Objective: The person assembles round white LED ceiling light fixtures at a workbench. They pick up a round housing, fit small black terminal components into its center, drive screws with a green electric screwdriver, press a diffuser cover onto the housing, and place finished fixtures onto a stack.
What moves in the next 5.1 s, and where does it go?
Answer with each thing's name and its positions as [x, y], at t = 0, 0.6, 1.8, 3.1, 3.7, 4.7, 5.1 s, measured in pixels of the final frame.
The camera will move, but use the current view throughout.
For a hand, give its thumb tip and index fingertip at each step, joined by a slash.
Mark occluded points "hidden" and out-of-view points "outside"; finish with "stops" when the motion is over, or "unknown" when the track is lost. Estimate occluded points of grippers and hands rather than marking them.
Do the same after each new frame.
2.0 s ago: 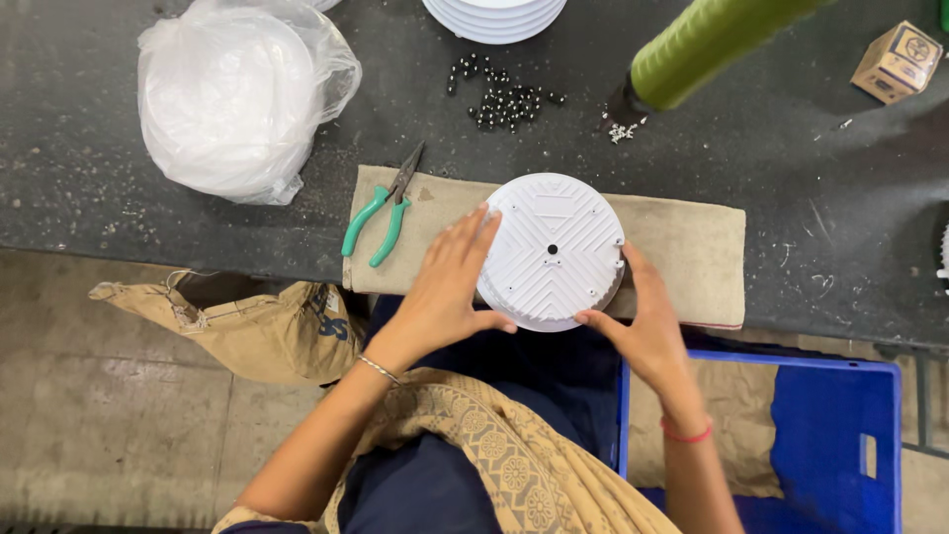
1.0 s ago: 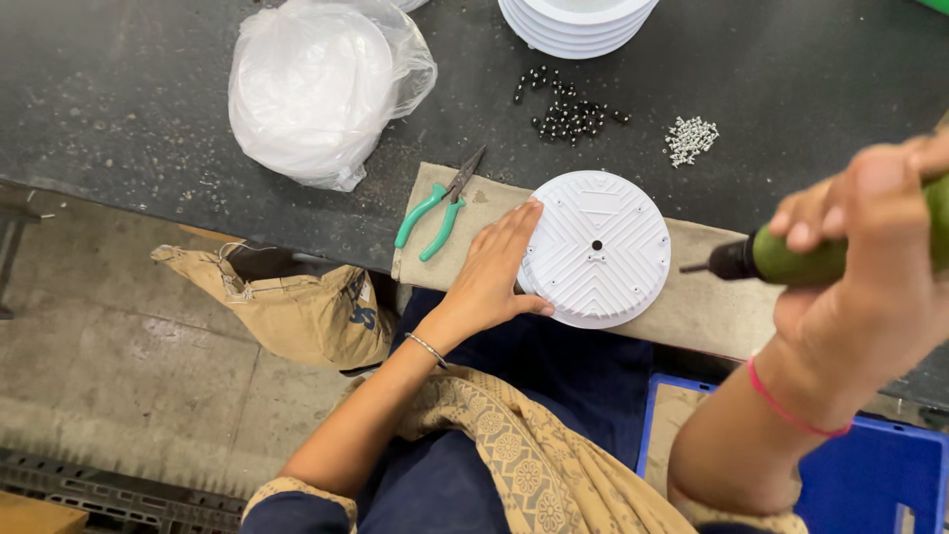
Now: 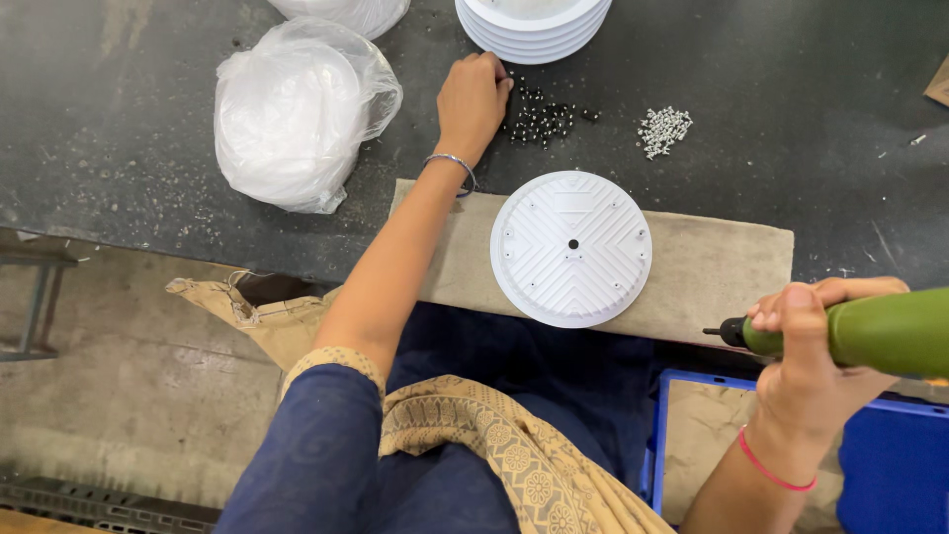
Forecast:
green electric screwdriver: [867, 331] [884, 334] [867, 279] [781, 200] [762, 199] [785, 205] [781, 209]
small black terminal piece: [509, 80] hidden [577, 258] stops
left hand: [507, 86]/[498, 82] [555, 212]/[559, 199] [550, 291]/[575, 255] [558, 292]/[576, 254] [558, 298]/[576, 260] [563, 283]/[537, 219] [578, 299]/[535, 219]
right hand: [801, 287]/[819, 308] [786, 295]/[808, 318] [746, 255]/[767, 274] [652, 186]/[662, 203] [628, 196]/[645, 207] [652, 196]/[669, 207] [645, 194]/[660, 205]

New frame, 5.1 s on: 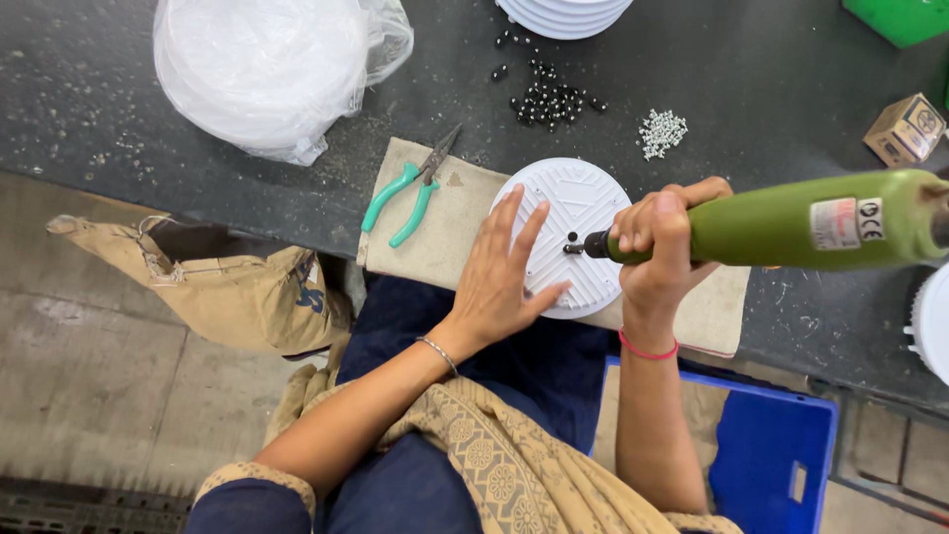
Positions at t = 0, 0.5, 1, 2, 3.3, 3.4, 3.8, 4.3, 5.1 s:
round white light housing: [565, 236] [567, 246] [565, 240] [581, 262] [591, 240] stops
green electric screwdriver: [771, 225] [734, 189] [758, 145] stops
white round diffuser cover: hidden hidden hidden hidden hidden hidden hidden [288, 38] [503, 275]
clear plastic bag of diffusers: [271, 67] [271, 67] [271, 67] [271, 67] [275, 38] [276, 39] [277, 26] [277, 26] [273, 43]
left hand: [565, 287]/[541, 203] [564, 297]/[530, 209] [490, 308]/[506, 303] [496, 283]/[512, 279] [242, 140]/[186, 90] [238, 137]/[154, 55] [337, 33]/[323, 46] [312, 87]/[309, 68] [415, 241]/[407, 219]
right hand: [667, 195]/[677, 208] [648, 180]/[657, 196] [672, 227]/[655, 215] [636, 251]/[646, 218] [678, 225]/[683, 213] [677, 224]/[681, 213] [676, 228]/[680, 217] [676, 229]/[680, 218] [554, 306]/[573, 262]

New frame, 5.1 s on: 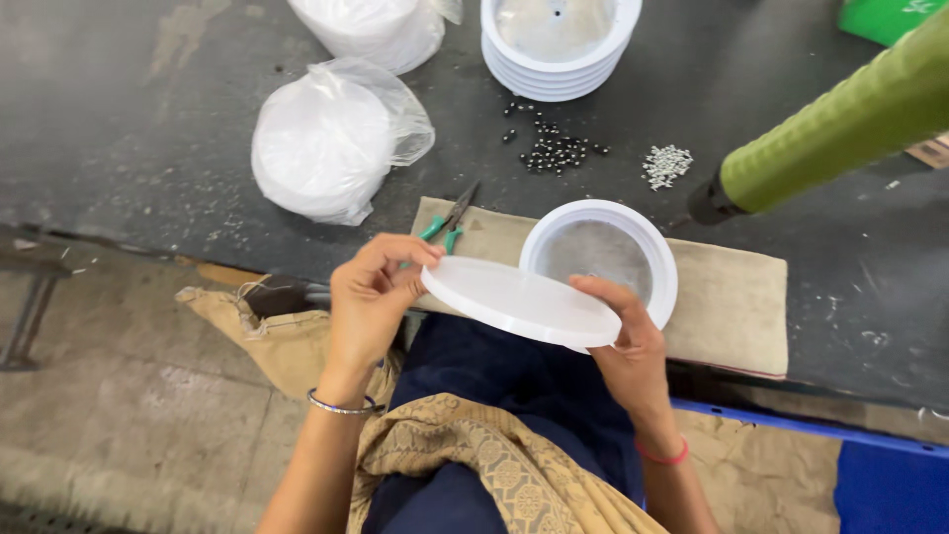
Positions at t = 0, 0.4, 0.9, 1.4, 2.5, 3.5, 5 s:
round white light housing: [599, 264] [599, 264] [599, 264] [599, 264] [599, 264] [601, 276] [598, 292]
white round diffuser cover: [519, 301] [552, 299] [577, 328] [583, 330] [595, 294] [597, 279] hidden
left hand: [439, 275]/[431, 257] [460, 291]/[465, 264] [491, 320]/[515, 272] [501, 324]/[524, 278] [531, 302]/[528, 255] [542, 296]/[529, 241] [555, 300]/[598, 286]
right hand: [573, 330]/[585, 288] [628, 322]/[624, 310] [653, 357]/[672, 325] [660, 361]/[679, 343] [666, 322]/[669, 302] [674, 315]/[684, 294] [611, 325]/[622, 282]

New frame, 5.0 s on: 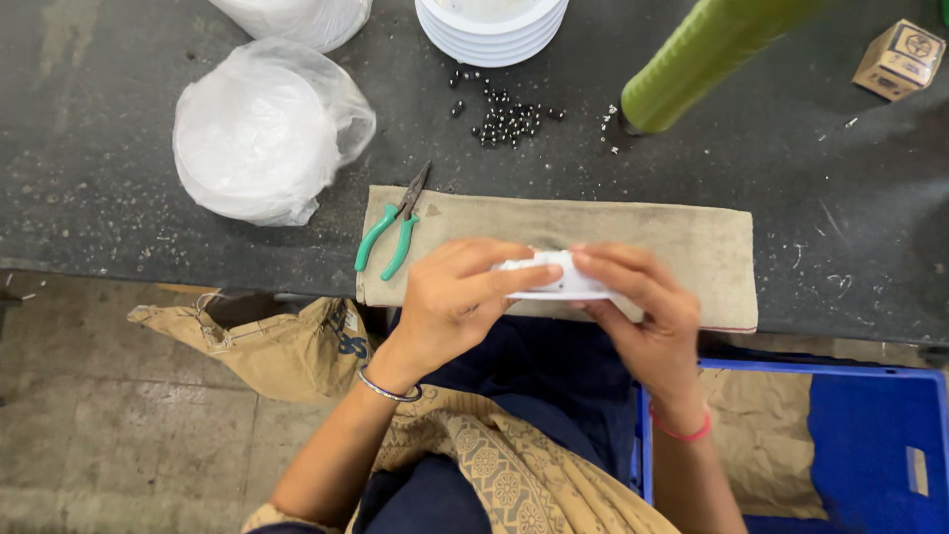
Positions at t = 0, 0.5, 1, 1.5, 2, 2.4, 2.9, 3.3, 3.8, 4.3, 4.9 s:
round white light housing: [552, 277] [530, 286] [524, 289] [521, 290] [521, 293] [521, 293] [519, 293] [518, 294] [519, 295] [518, 310] [517, 308]
left hand: [514, 285]/[555, 267] [512, 329]/[537, 306] [507, 335]/[523, 313] [512, 337]/[520, 313] [500, 332]/[520, 314] [488, 329]/[517, 314] [508, 338]/[516, 316] [514, 338]/[517, 319] [518, 341]/[514, 323] [500, 343]/[516, 330] [487, 343]/[514, 327]
right hand: [576, 303]/[582, 258] [563, 328]/[564, 293] [554, 332]/[553, 297] [550, 334]/[553, 297] [551, 335]/[552, 300] [548, 336]/[551, 300] [547, 338]/[549, 302] [548, 338]/[549, 303] [549, 338]/[551, 305] [552, 348]/[551, 315] [553, 349]/[549, 316]

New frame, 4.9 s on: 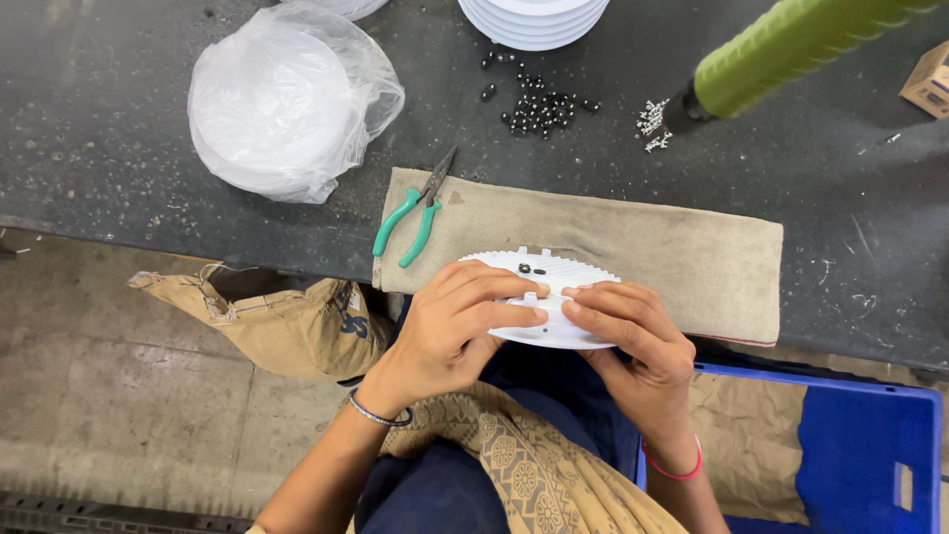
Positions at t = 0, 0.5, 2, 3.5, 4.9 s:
round white light housing: [547, 298] [553, 304] [563, 295] [520, 213] [624, 295]
left hand: [504, 331]/[535, 316] [521, 335]/[547, 322] [535, 327]/[556, 310] [490, 207]/[478, 180] [593, 321]/[614, 306]
right hand: [572, 340]/[572, 306] [576, 346]/[578, 310] [582, 329]/[615, 276] [532, 266]/[610, 209] [678, 136]/[690, 125]

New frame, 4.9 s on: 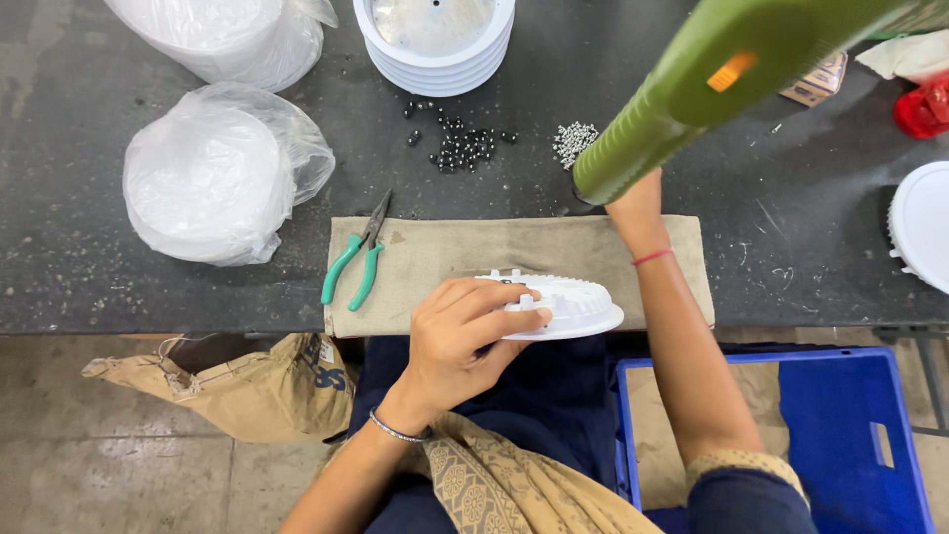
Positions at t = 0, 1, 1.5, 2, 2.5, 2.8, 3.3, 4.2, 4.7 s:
round white light housing: [549, 306] [525, 310] [524, 309] [523, 308] [539, 296] [542, 288] [529, 287] [536, 289] [545, 288]
green electric screwdriver: [704, 77] [704, 77] [704, 77] [704, 77] [704, 77] [769, 156] [782, 259] [777, 256] [809, 259]
small silver screw: hidden [553, 333] [553, 334] [560, 330] [550, 310] [547, 295] [543, 293] hidden hidden
left hand: [528, 334]/[539, 316] [512, 338]/[512, 291] [528, 340]/[530, 291] [534, 339]/[537, 296] [522, 322]/[531, 283] [518, 312]/[542, 276] [521, 308]/[536, 280] [521, 313]/[523, 251] [530, 309]/[535, 255]
right hand: [592, 158]/[601, 148] [578, 333]/[566, 324] [573, 339]/[562, 325] [572, 335]/[572, 316] [602, 178]/[670, 91] [702, 137]/[701, 170] [760, 235]/[724, 275] [697, 236]/[694, 260] [714, 239]/[720, 269]

